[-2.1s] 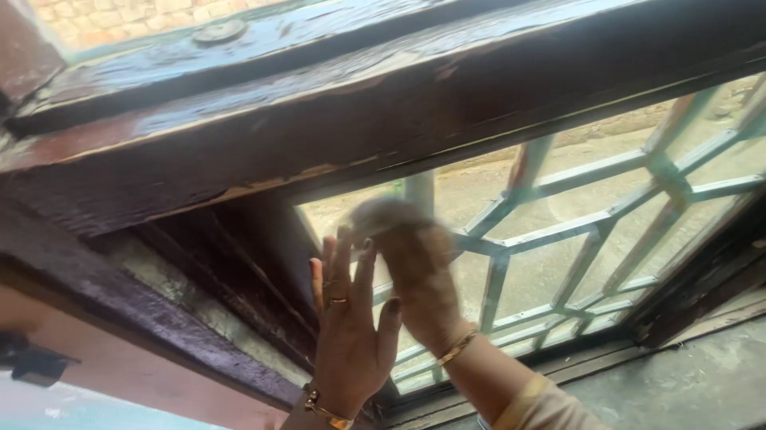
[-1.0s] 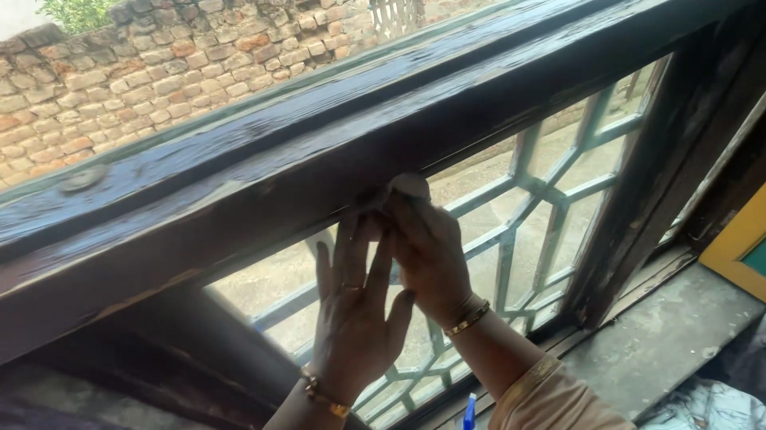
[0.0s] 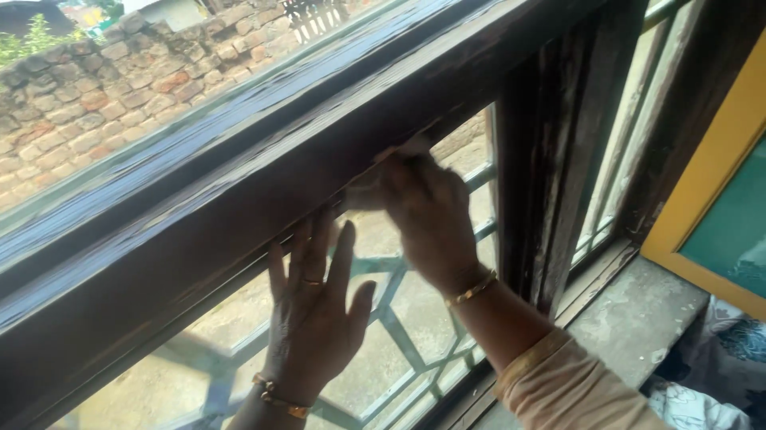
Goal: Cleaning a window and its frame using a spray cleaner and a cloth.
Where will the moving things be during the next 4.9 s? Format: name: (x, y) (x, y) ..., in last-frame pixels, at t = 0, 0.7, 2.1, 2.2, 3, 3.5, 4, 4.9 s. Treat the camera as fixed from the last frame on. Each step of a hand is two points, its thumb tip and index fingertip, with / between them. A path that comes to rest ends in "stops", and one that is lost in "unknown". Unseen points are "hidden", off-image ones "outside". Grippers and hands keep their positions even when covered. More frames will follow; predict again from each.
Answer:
grey cleaning cloth: (385, 177) (532, 120) (527, 212) (524, 248) (517, 282) (531, 241) (535, 234) (530, 222)
left hand: (371, 289)/(348, 225) (382, 280)/(343, 215) (429, 316)/(399, 261) (445, 332)/(417, 280) (457, 343)/(440, 299) (454, 334)/(440, 291) (443, 331)/(435, 287) (453, 318)/(443, 276)
right hand: (397, 185)/(372, 167) (499, 160)/(514, 120) (509, 235)/(520, 209) (506, 270)/(520, 240) (512, 293)/(527, 269) (513, 260)/(528, 235) (522, 250)/(538, 228) (520, 243)/(528, 215)

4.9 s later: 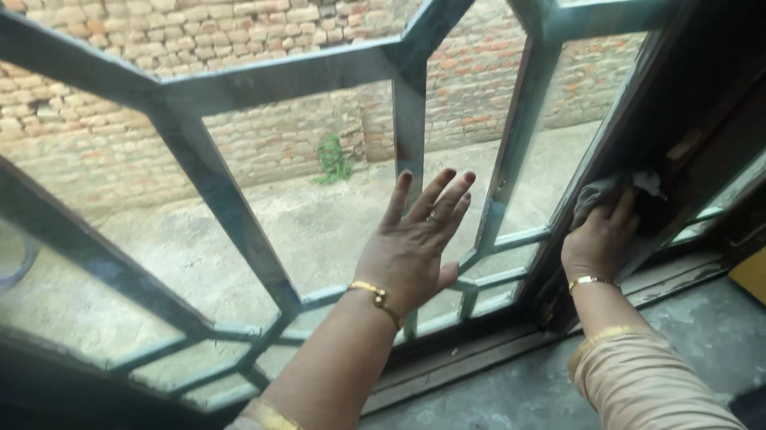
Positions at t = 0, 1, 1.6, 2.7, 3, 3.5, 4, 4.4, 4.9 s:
grey cleaning cloth: (613, 191) (613, 200) (555, 262) (462, 324) (487, 322) (440, 341) (399, 350) (316, 385) (284, 353)
left hand: (457, 266)/(467, 195) (477, 263)/(498, 187) (458, 245)/(488, 176) (420, 375)/(405, 323) (362, 379)/(336, 322) (323, 394)/(303, 367) (242, 426)/(219, 403) outside/(185, 401) outside/(158, 398)
right hand: (584, 218)/(615, 180) (582, 220)/(615, 196) (542, 276)/(569, 253) (469, 334)/(458, 322) (476, 334)/(469, 324) (434, 350)/(429, 339) (398, 363)/(386, 347) (312, 405)/(296, 392) outside

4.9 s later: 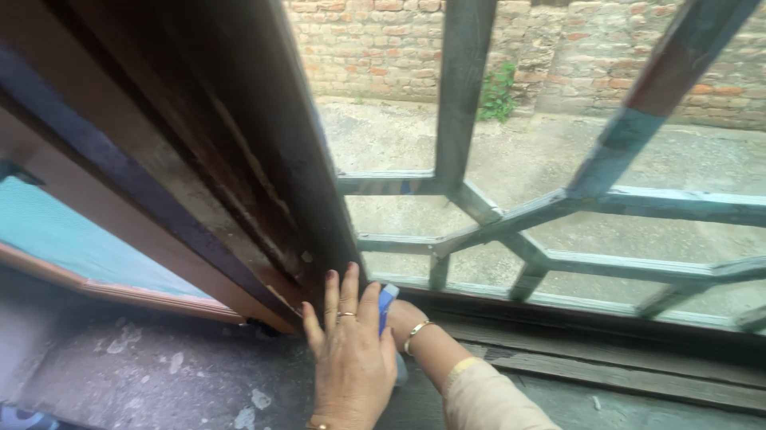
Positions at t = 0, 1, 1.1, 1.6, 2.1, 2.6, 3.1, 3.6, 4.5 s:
grey cleaning cloth: (474, 292) (504, 100) (490, 200) hidden hidden outside outside outside (266, 51)
clear spray bottle with blue trigger: (393, 340) (389, 324) stops
left hand: (389, 330)/(374, 278) (444, 342)/(405, 281) (454, 347)/(413, 285) (516, 254)/(463, 169) (492, 256)/(435, 169) outside outside outside outside
right hand: (365, 336)/(364, 328) (535, 139)/(504, 103) (476, 228)/(447, 207) unknown

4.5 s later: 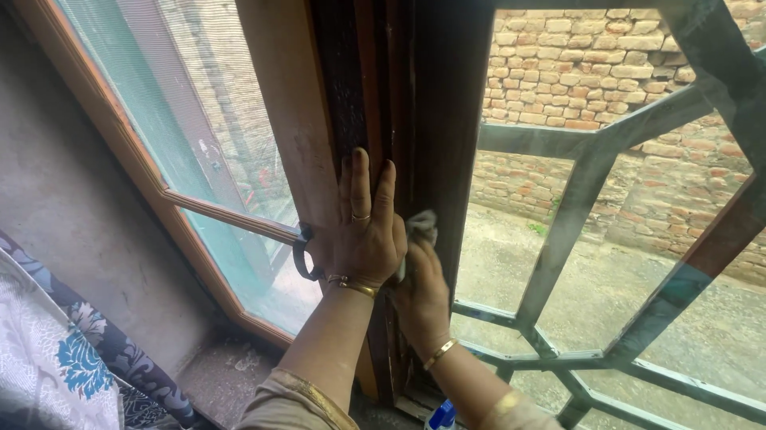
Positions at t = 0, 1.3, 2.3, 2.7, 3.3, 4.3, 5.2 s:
grey cleaning cloth: (418, 235) outside outside outside outside outside outside
left hand: (384, 206)/(388, 163) (717, 232)/outside (735, 258)/(764, 135) (729, 259)/(754, 139) (712, 264)/(738, 149) (626, 281)/(619, 191) outside
right hand: (411, 278)/(407, 249) outside outside outside outside outside outside

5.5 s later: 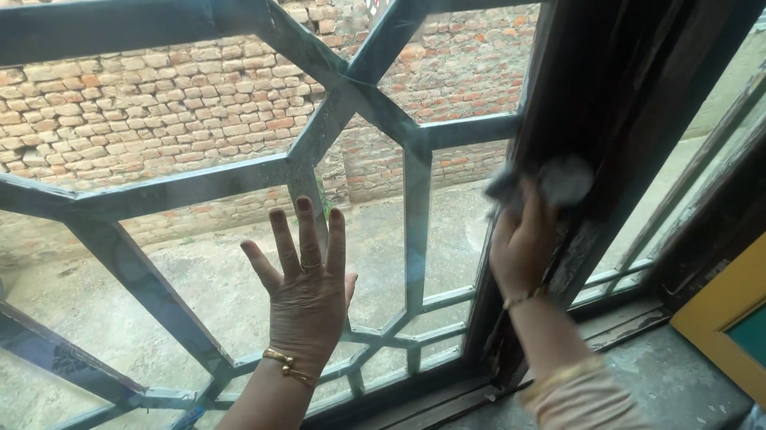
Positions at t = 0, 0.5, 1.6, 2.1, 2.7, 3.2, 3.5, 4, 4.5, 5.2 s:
grey cleaning cloth: (541, 186) (498, 287) (480, 351) (420, 389) (500, 374) (489, 379) (460, 392) (426, 405) (387, 410) outside
left hand: (360, 283)/(336, 215) (363, 298)/(340, 240) (373, 367)/(376, 326) (372, 382)/(373, 337) outside/(402, 411) outside/(407, 421) outside/(394, 427) outside outside outside
right hand: (513, 208)/(524, 179) (477, 301)/(495, 274) (464, 354)/(493, 341) (419, 380)/(429, 371) (507, 395)/(492, 376) (494, 394)/(491, 369) (473, 405)/(462, 383) (438, 421)/(427, 400) (399, 427)/(392, 401) outside/(354, 423)

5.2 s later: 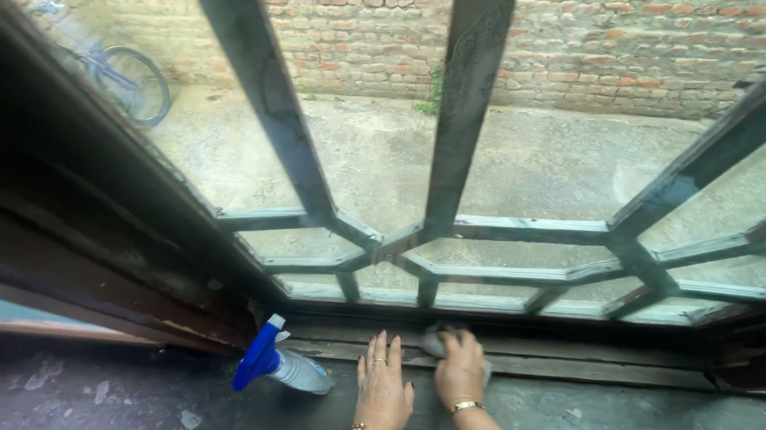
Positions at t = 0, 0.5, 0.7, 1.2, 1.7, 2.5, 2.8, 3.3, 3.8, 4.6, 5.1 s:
grey cleaning cloth: (450, 346) (360, 340) (373, 334) (286, 356) (227, 362) (318, 385) (363, 386) (432, 382) (459, 351) (428, 254) (720, 212)
clear spray bottle with blue trigger: (285, 365) (285, 365) (285, 365) (264, 370) (205, 414) (205, 414) (205, 414) (205, 414) (205, 414) hidden hidden
left hand: (408, 388)/(392, 338) (372, 391)/(355, 345) (355, 393)/(335, 349) (305, 402)/(281, 361) (272, 401)/(245, 367) (302, 395)/(282, 357) (339, 391)/(319, 349) (403, 375)/(384, 333) (450, 354)/(442, 324) (408, 304)/(407, 285) (406, 259)/(411, 239)
right hand: (447, 358)/(442, 332) (393, 363)/(376, 341) (381, 353)/(372, 325) (269, 380)/(262, 360) (238, 373)/(231, 355) (316, 362)/(301, 358) (370, 356)/(357, 360) (449, 362)/(431, 356) (491, 349)/(470, 339) (404, 276)/(399, 266) (680, 205)/(724, 198)

